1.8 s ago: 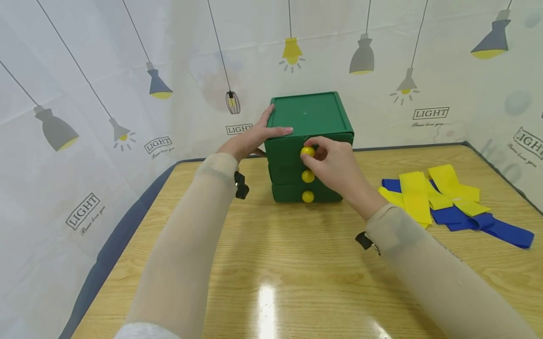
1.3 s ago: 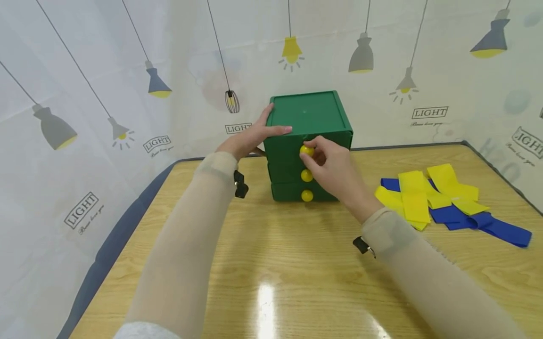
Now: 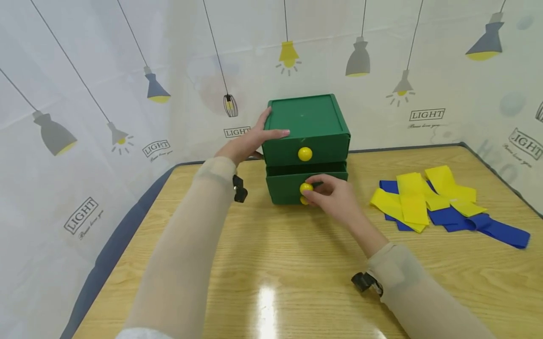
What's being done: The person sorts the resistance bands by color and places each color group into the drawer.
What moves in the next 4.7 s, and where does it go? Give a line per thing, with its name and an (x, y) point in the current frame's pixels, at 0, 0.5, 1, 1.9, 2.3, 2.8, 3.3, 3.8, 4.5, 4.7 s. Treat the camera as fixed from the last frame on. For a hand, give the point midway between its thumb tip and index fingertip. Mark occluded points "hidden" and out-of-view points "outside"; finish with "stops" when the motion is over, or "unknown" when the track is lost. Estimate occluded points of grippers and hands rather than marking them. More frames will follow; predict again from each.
green drawer with yellow knob: (300, 183) (306, 191) (308, 197) stops
yellow resistance band: (412, 197) (412, 197) (412, 197) (412, 197) (412, 197) (412, 197) (412, 197) (410, 197) (413, 188) (415, 177)
right hand: (303, 187) (305, 206) (306, 215) (317, 206) (351, 152) (389, 159) (405, 174) (399, 175) (402, 166) (409, 151)

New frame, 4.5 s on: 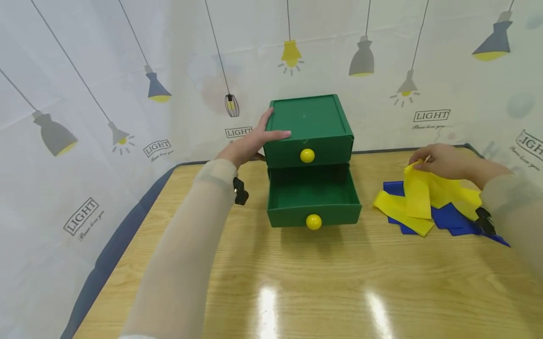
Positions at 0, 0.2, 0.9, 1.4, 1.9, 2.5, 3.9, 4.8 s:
yellow resistance band: (418, 191) (421, 180) (393, 170) (349, 182) (328, 194) (309, 194) (315, 195) (315, 195)
right hand: (406, 167) (413, 153) (393, 140) (341, 159) (312, 182) (304, 187) (378, 173) (375, 193)

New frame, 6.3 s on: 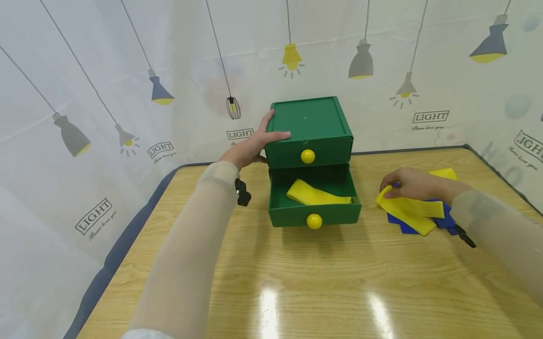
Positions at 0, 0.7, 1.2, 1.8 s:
yellow resistance band: (406, 208) (385, 177) (378, 175) (362, 172)
right hand: (376, 194) (382, 164) (377, 156) (369, 146)

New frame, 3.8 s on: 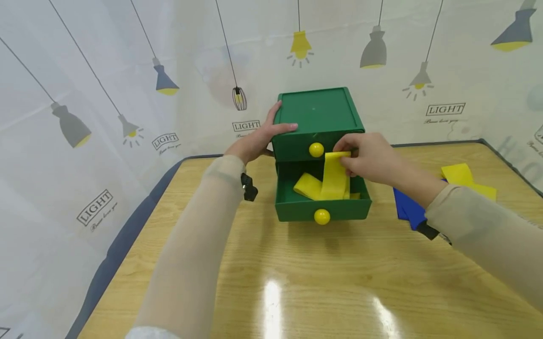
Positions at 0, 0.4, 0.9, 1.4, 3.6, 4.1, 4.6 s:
right hand: (335, 160) (333, 171) (344, 164) (382, 138) unknown

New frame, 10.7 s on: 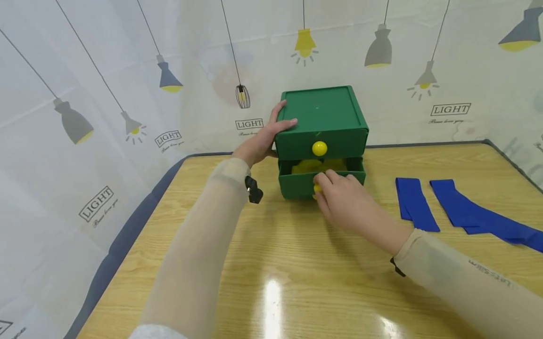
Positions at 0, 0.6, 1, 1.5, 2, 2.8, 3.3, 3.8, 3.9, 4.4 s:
green drawer with yellow knob: (310, 183) (307, 171) (318, 171) stops
green drawer with yellow knob: hidden (310, 190) (306, 190) (309, 198) (315, 209) (319, 218) stops
right hand: (315, 189) (313, 174) (311, 190) (315, 203) (318, 224) (319, 243) (318, 250) (324, 249) (332, 239) (395, 174)

